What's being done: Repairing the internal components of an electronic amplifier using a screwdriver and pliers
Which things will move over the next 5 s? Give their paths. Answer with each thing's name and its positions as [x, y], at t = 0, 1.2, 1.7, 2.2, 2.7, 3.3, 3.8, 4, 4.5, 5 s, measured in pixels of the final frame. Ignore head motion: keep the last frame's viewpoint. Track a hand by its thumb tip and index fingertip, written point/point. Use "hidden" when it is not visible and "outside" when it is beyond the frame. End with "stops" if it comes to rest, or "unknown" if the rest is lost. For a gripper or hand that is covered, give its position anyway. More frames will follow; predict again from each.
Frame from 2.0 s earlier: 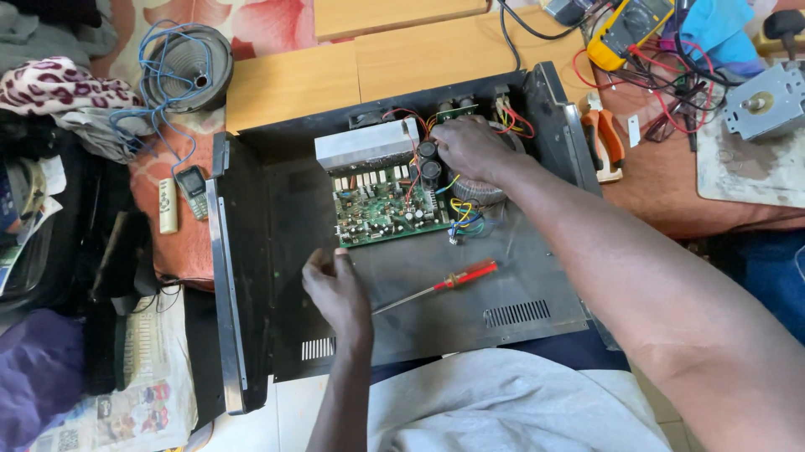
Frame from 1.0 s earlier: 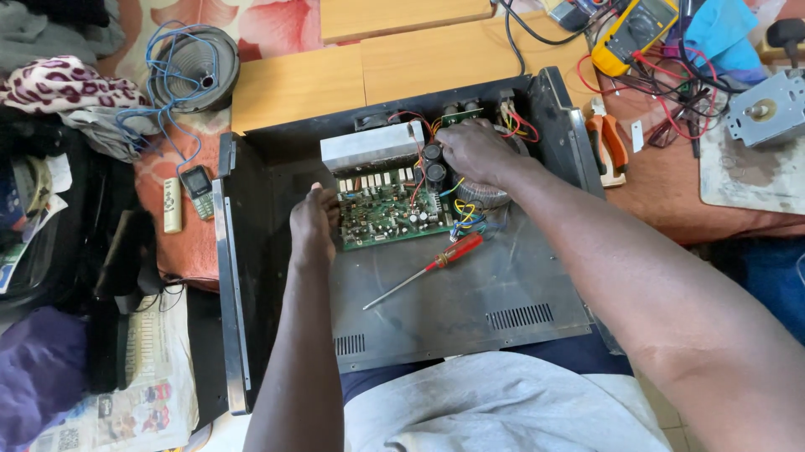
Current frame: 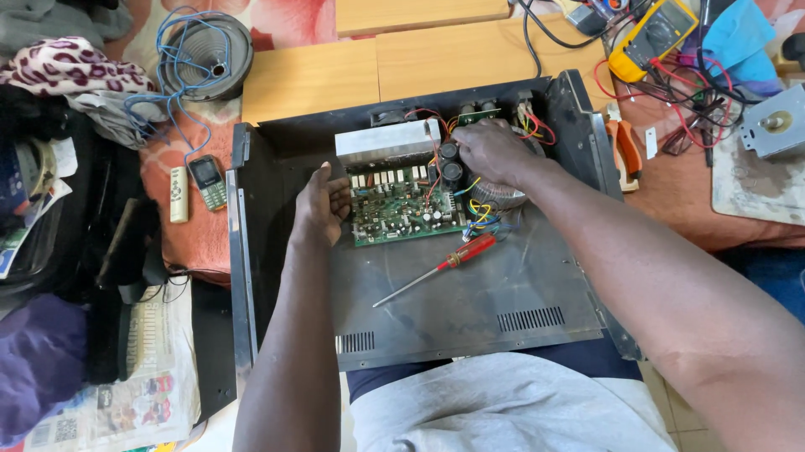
red-handled screwdriver: [440, 267] [440, 267] [440, 267] [440, 267] [427, 267] [371, 166] [368, 175] [371, 174] [374, 179] [364, 182]
left hand: [326, 166]/[346, 181] [326, 180]/[349, 205] [338, 189]/[352, 206] [377, 214]/[348, 194] [369, 207]/[348, 193] [389, 198]/[394, 193] [385, 206]/[377, 216] [386, 207]/[378, 216] [391, 207]/[391, 210] [383, 209]/[382, 211]
right hand: [462, 149]/[464, 150] [462, 149]/[462, 150] [465, 149]/[462, 148] [438, 207]/[458, 210] [434, 271]/[442, 256] [361, 174]/[377, 131] [366, 174]/[339, 123] [372, 176]/[345, 126] [352, 175]/[350, 138] [337, 183]/[346, 117]

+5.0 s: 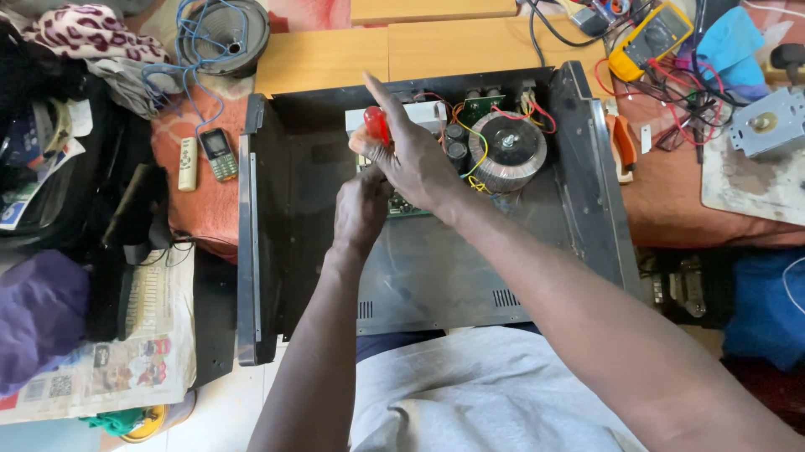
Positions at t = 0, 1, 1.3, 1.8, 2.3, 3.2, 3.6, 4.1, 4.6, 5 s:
red-handled screwdriver: [379, 138] [385, 146] [391, 145] [396, 142] [394, 144] [420, 125] [419, 121] [402, 189] [441, 226] [441, 231]
left hand: [391, 184]/[389, 187] [408, 216]/[392, 194] [411, 215]/[391, 187] [412, 217]/[391, 191] [411, 205]/[395, 190] [368, 161]/[380, 159] [369, 170]/[373, 167] [329, 192]/[331, 186] [341, 186]/[337, 184] [360, 198]/[364, 208]
right hand: [352, 142]/[364, 80] [375, 170]/[386, 159] [375, 173]/[382, 158] [380, 169]/[387, 156] [382, 167]/[389, 157] [403, 142]/[405, 133] [393, 133]/[397, 126] [414, 200]/[413, 192] [449, 225]/[454, 228] [455, 232]/[462, 241]

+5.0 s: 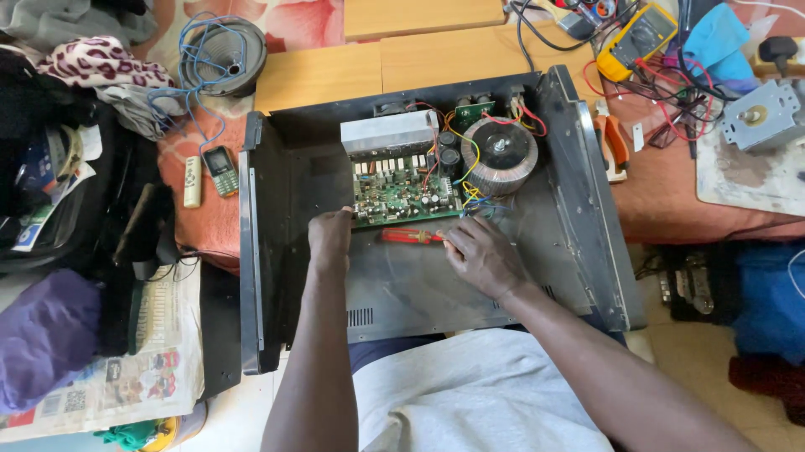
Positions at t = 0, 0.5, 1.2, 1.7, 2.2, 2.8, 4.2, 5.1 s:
red-handled screwdriver: [435, 237] [437, 240] [447, 250] [446, 249] [446, 248] [446, 246] [505, 166] [518, 115]
green circuit board with heatsink: [401, 171] [402, 169] [397, 175] [399, 174] [397, 174] [396, 173] [399, 173] [398, 150]
left hand: [355, 209]/[360, 218] [351, 204]/[350, 217] [370, 221]/[358, 228] [370, 225]/[359, 224] [355, 218]/[355, 225] [359, 214]/[360, 227] [362, 200]/[357, 224] [462, 203]/[429, 168]
right hand: [447, 238]/[454, 247] [445, 242]/[453, 249] [459, 248]/[457, 246] [460, 247]/[457, 246] [460, 248]/[456, 245] [459, 248]/[455, 243] [496, 175]/[487, 176] [496, 122]/[483, 130]

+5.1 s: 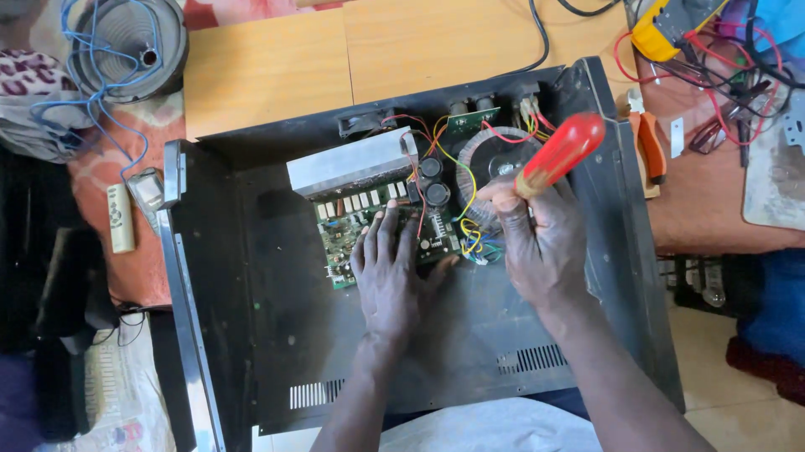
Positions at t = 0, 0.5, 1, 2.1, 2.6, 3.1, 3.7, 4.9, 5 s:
red-handled screwdriver: [533, 178] [507, 210] [523, 209] [497, 223] [457, 220] [455, 235] [439, 213] [449, 229] [448, 230]
left hand: [458, 257]/[416, 215] [454, 253]/[420, 220] [458, 257]/[419, 221] [460, 263]/[418, 225] [457, 265]/[418, 226] [455, 266]/[418, 227] [444, 269]/[426, 238] stops
right hand: [503, 190]/[484, 191] [479, 202]/[475, 214] [487, 205]/[484, 210] [464, 233]/[464, 228] [429, 238]/[436, 226] [431, 249]/[436, 241] [428, 240]/[437, 223] [432, 251]/[441, 244] [429, 251]/[443, 249]

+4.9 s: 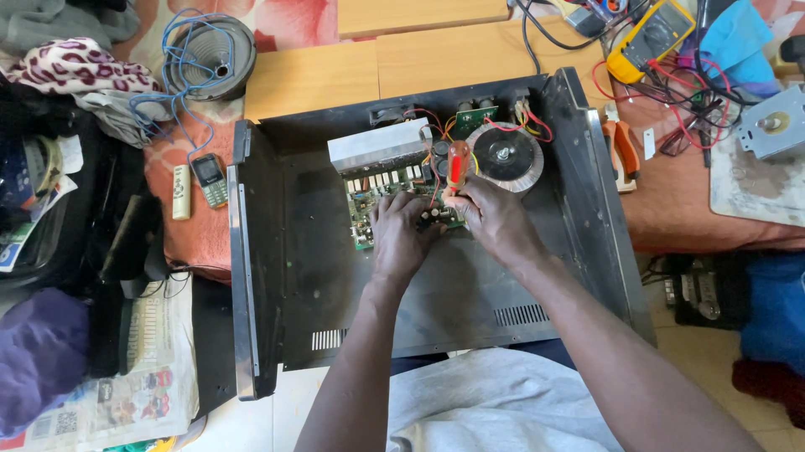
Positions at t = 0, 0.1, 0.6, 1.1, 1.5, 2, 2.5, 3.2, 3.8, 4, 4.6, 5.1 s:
red-handled screwdriver: [455, 181] [455, 181] [450, 179] [465, 168] [454, 175] [454, 179] [447, 184] [456, 176] [466, 181] [465, 183] [456, 185] [457, 174]
left hand: [444, 231]/[435, 207] [445, 231]/[436, 207] [442, 216]/[437, 208] [440, 222]/[439, 211] [440, 225]/[440, 212] [442, 224]/[442, 210] [445, 215]/[443, 207] [453, 220]/[451, 209] [456, 216]/[449, 206] [448, 217]/[444, 209] [458, 208]/[454, 201] [453, 204]/[447, 207]
right hand: [441, 198]/[449, 195] [439, 197]/[450, 199] [439, 200]/[445, 199] [449, 190]/[452, 186] [442, 199]/[449, 190] [443, 200]/[448, 190] [444, 203]/[448, 194] [428, 178]/[439, 140] [440, 155]/[429, 136] [435, 158]/[423, 138] [443, 150]/[437, 132] [427, 193]/[439, 162]

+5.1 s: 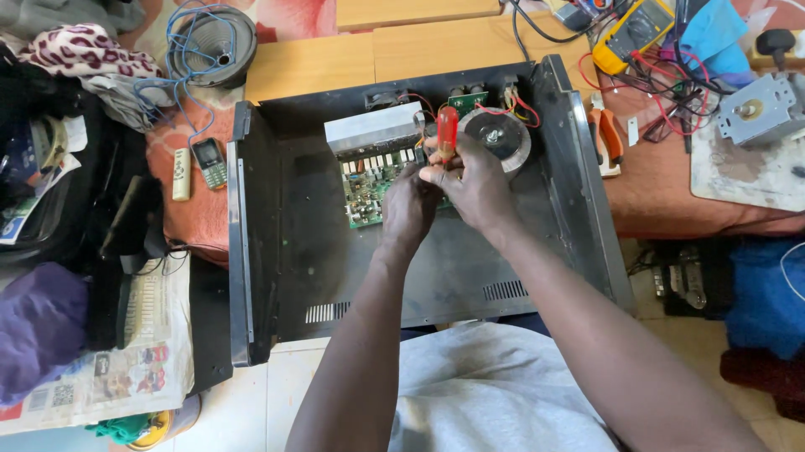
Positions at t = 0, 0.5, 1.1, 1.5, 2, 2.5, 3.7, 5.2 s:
red-handled screwdriver: [447, 148] [444, 146] [442, 145] [445, 151] [456, 150] [448, 147] [487, 129] [473, 144]
left hand: [444, 183]/[439, 186] [441, 191]/[445, 185] [441, 194]/[443, 189] [439, 193]/[441, 191] [442, 196]/[441, 189] [439, 193]/[441, 187] [446, 200]/[445, 182] [326, 201]/[325, 199]
right hand: [418, 167]/[430, 137] [437, 158]/[441, 143] [432, 168]/[439, 161] [433, 169]/[443, 159] [438, 165]/[437, 156] [437, 166]/[429, 159] [463, 150]/[465, 134] [465, 162]/[464, 154]

